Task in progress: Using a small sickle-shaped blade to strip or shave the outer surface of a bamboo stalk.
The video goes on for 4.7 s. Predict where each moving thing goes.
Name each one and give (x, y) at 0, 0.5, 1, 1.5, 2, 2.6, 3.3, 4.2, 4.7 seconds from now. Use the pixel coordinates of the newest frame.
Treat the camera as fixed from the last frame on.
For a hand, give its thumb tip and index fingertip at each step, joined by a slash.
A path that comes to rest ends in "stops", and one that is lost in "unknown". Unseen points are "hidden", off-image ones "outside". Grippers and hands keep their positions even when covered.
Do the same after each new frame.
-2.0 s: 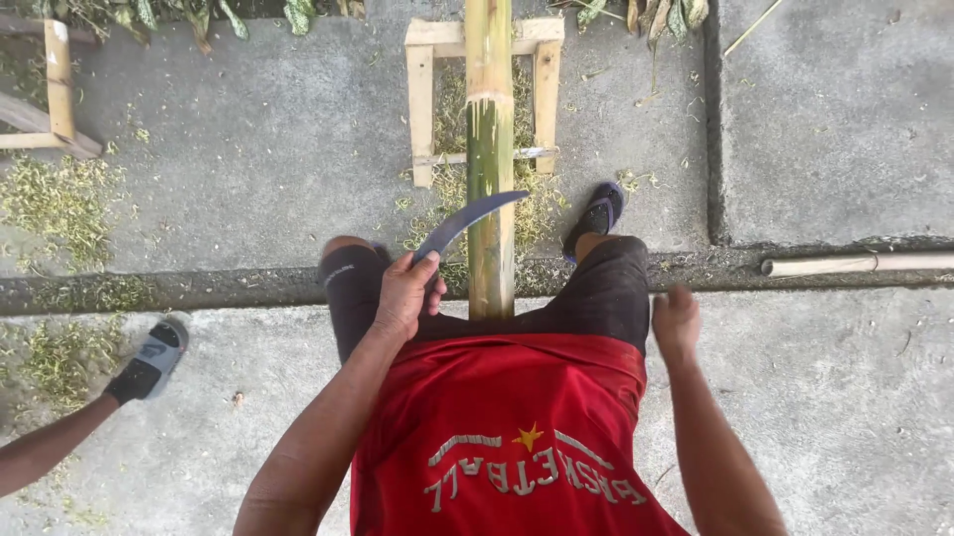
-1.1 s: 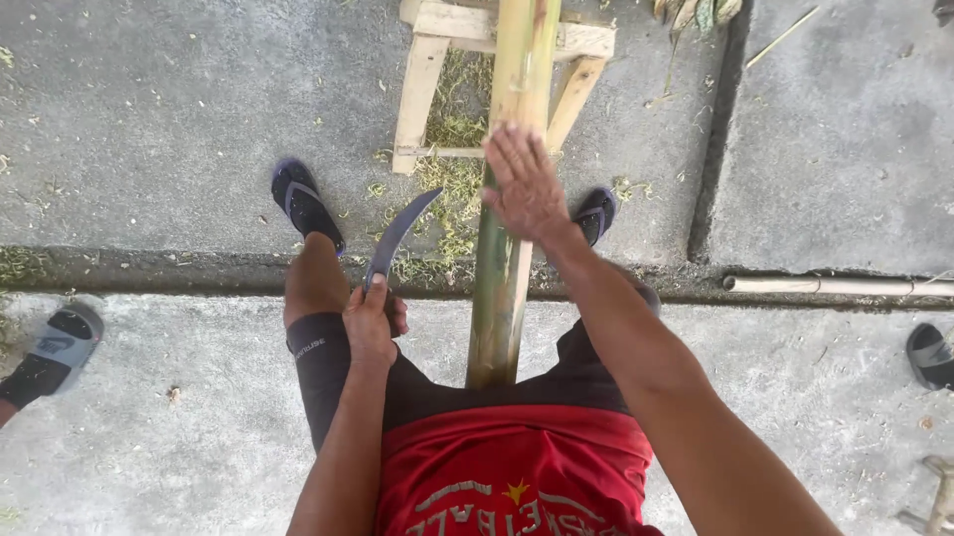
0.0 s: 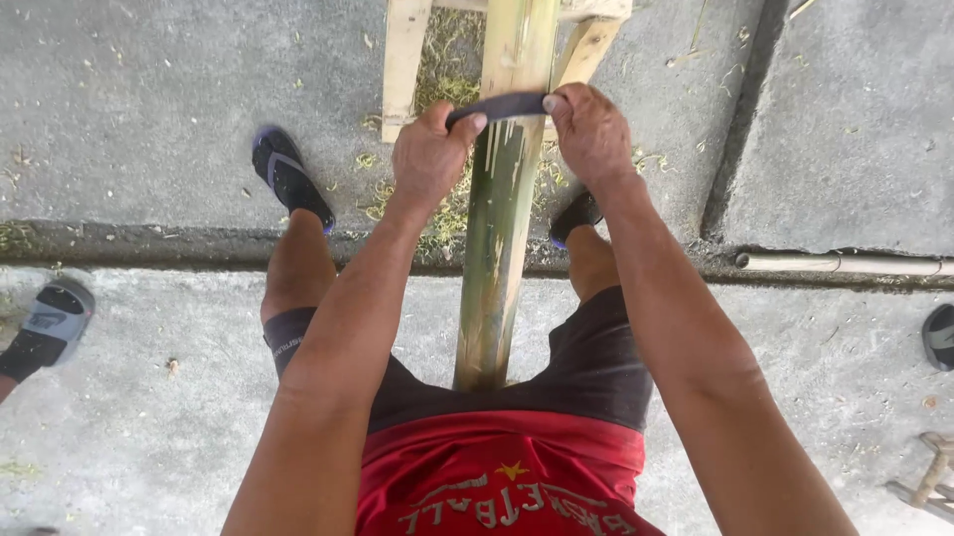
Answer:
curved sickle-shaped knife: (495, 107) (495, 106) (495, 98) (503, 101) (511, 93) (502, 117) (508, 129) (510, 112) (496, 143)
left hand: (479, 117)/(462, 133) (478, 112)/(465, 123) (477, 117)/(467, 124) (488, 115)/(468, 116) (494, 121)/(474, 125) (485, 128)/(467, 132) (489, 129)/(472, 135) (493, 121)/(471, 128) (479, 157)/(460, 163)
right hand: (547, 97)/(557, 108) (547, 99)/(560, 114) (557, 103)/(559, 118) (561, 109)/(564, 117) (567, 116)/(567, 124) (553, 120)/(561, 122) (558, 116)/(569, 131) (549, 111)/(568, 112) (533, 147)/(553, 159)

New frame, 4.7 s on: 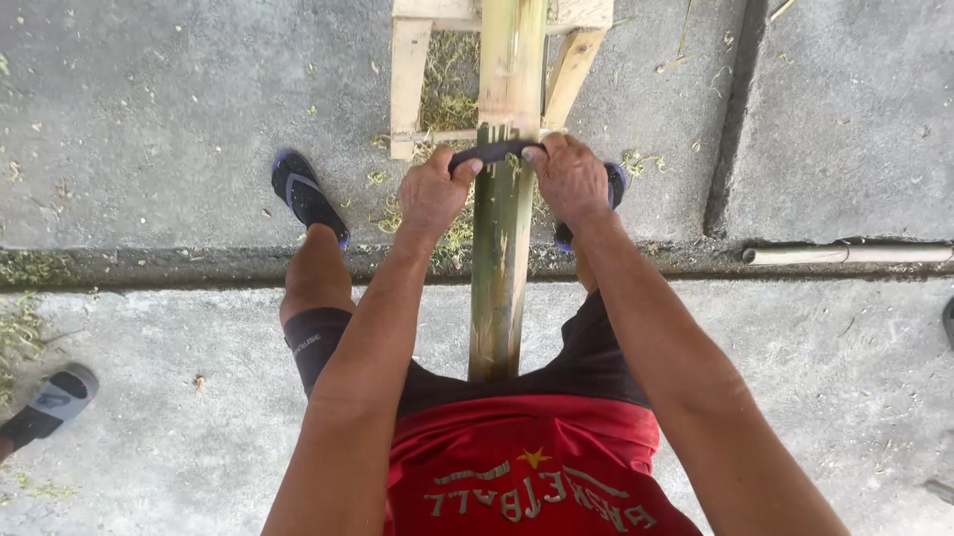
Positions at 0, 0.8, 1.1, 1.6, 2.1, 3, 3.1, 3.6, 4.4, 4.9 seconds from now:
curved sickle-shaped knife: (493, 152) (493, 150) (494, 153) (488, 195) (486, 232) (481, 322) (481, 328) (478, 321) (452, 251) (484, 172)
left hand: (478, 166)/(461, 173) (479, 162)/(458, 169) (476, 168)/(457, 179) (473, 206)/(453, 211) (472, 244)/(453, 242) (472, 333)/(449, 332) (469, 337)/(448, 335) (468, 333)/(451, 338) (434, 278)/(433, 292) (465, 186)/(449, 200)
right hand: (529, 154)/(549, 164) (529, 148)/(548, 148) (524, 154)/(546, 159) (521, 192)/(540, 192) (517, 232)/(534, 228) (515, 326)/(531, 324) (511, 330)/(527, 328) (509, 323)/(528, 321) (534, 296)/(551, 266) (524, 163)/(538, 138)

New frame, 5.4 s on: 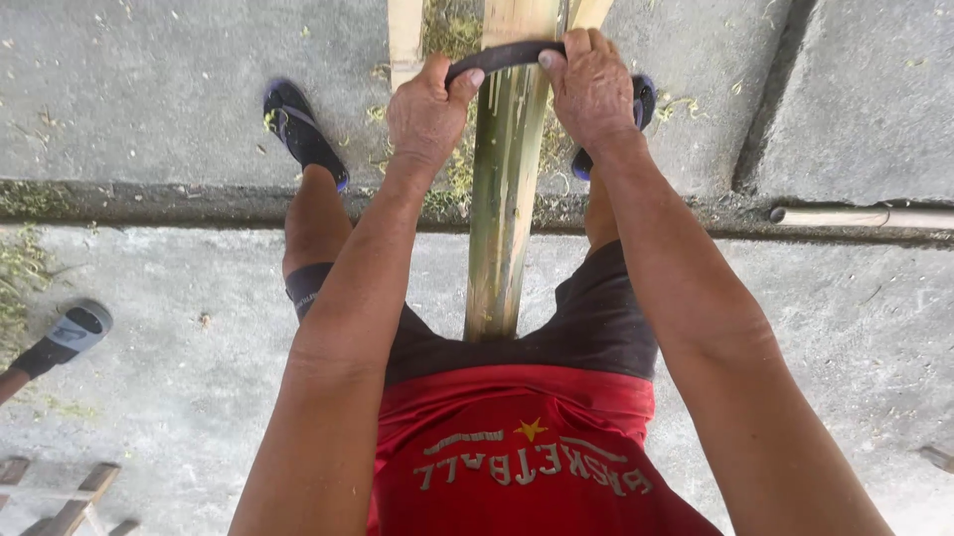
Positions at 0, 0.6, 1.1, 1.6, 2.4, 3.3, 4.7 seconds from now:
curved sickle-shaped knife: (498, 57) (491, 102) (489, 182) (489, 237) (487, 244) (505, 106) (493, 145)
left hand: (480, 73)/(454, 83) (474, 119)/(451, 128) (473, 196)/(451, 201) (473, 250)/(449, 256) (469, 254)/(451, 258) (488, 117)/(470, 128) (472, 155)/(457, 164)
right hand: (544, 56)/(565, 52) (536, 100)/(556, 102) (530, 181)/(547, 176) (528, 240)/(543, 233) (522, 247)/(537, 244) (549, 106)/(565, 109) (537, 140)/(551, 137)

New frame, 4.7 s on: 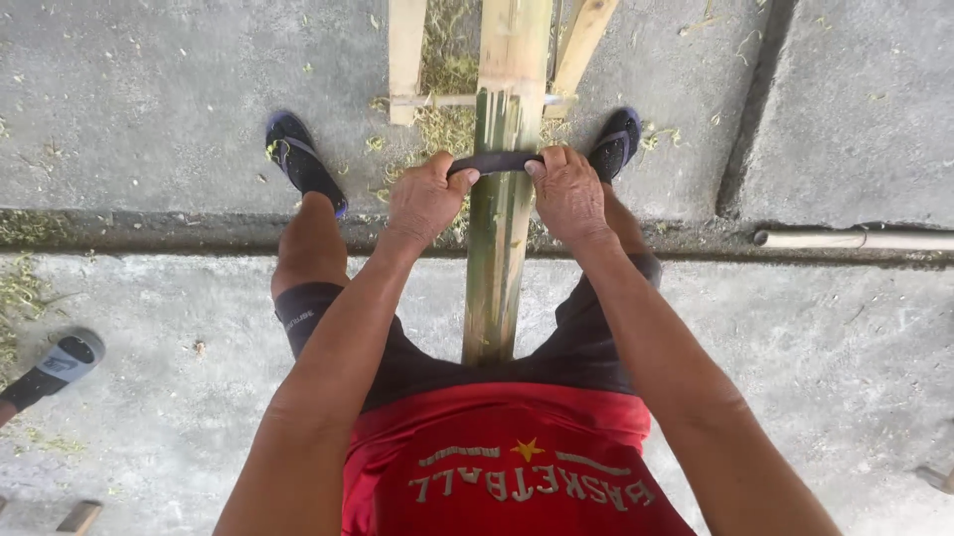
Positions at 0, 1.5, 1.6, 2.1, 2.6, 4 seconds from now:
curved sickle-shaped knife: (492, 161) (488, 138) (492, 109) (494, 149) (485, 223) (511, 76)
left hand: (472, 170)/(458, 179) (469, 153)/(458, 166) (472, 129)/(462, 137) (476, 161)/(459, 168) (470, 233)/(452, 239) (494, 89)/(478, 93)
right hand: (534, 156)/(547, 153) (528, 133)/(544, 133) (532, 116)/(548, 117) (533, 148)/(547, 141) (521, 226)/(534, 218) (551, 69)/(563, 66)

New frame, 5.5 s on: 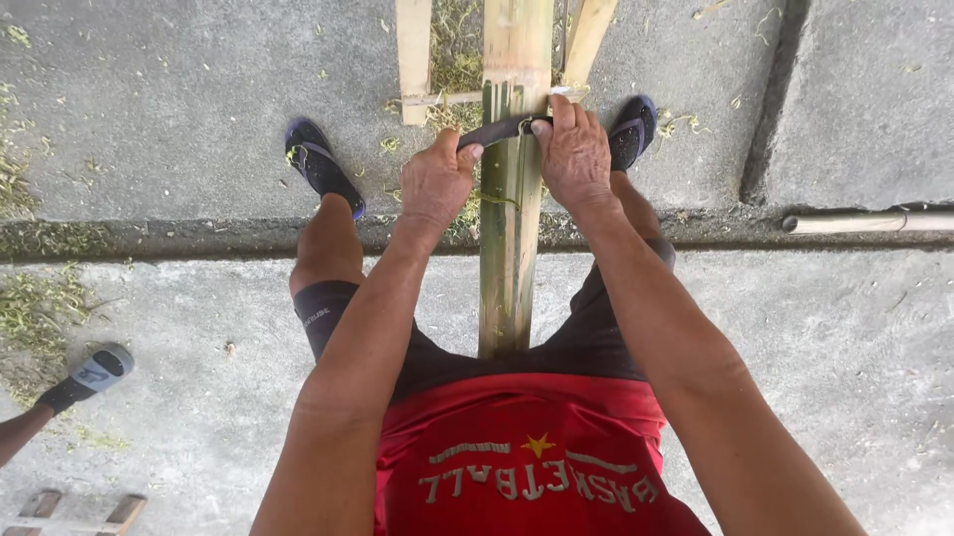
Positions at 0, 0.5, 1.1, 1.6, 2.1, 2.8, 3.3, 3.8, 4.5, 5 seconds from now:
curved sickle-shaped knife: (495, 131) (489, 185) (488, 270) (503, 142) (495, 80) (497, 104) (484, 164) (481, 215) (484, 264) (480, 108)
left hand: (477, 142)/(462, 152) (472, 198)/(455, 204) (473, 282)/(454, 287) (492, 154)/(481, 166) (473, 122)/(462, 129) (471, 144)/(457, 144) (461, 191)/(452, 197) (461, 237)/(447, 237) (462, 276)/(447, 275) (456, 132)/(447, 141)
right hand: (536, 117)/(556, 93) (526, 177)/(546, 143) (529, 265)/(548, 230) (565, 126)/(569, 130) (655, 95)/(668, 83) (546, 90)/(554, 89) (533, 149)/(541, 147) (532, 206)/(539, 200) (543, 255)/(546, 255) (540, 95)/(546, 98)

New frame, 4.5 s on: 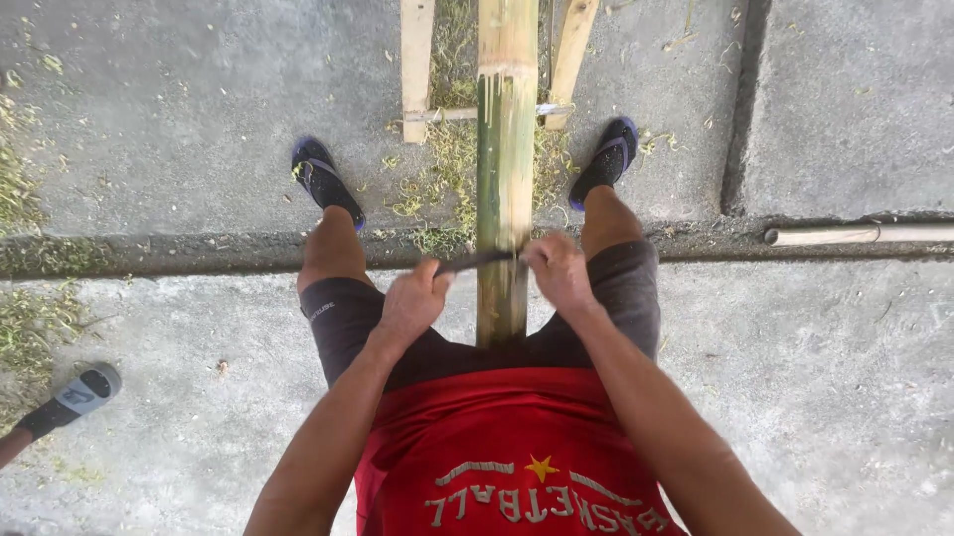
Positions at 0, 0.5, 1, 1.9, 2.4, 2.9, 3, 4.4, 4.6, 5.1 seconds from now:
curved sickle-shaped knife: (471, 261) (463, 114) (464, 201) (460, 161) (464, 171) (462, 237) (461, 262) (471, 242) (466, 238) (480, 193)
left hand: (451, 272)/(437, 272) (441, 136)/(433, 145) (442, 222)/(432, 225) (434, 181)/(428, 187) (440, 186)/(431, 195) (440, 256)/(426, 255) (440, 274)/(428, 264) (445, 251)/(431, 245) (442, 258)/(432, 265) (456, 219)/(452, 216)
right hand: (528, 251)/(530, 250) (519, 102)/(524, 104) (515, 194)/(519, 192) (516, 143)/(520, 145) (522, 159)/(520, 166) (514, 234)/(517, 231) (515, 253)/(518, 250) (528, 236)/(528, 240) (519, 247)/(522, 248) (528, 180)/(534, 172)

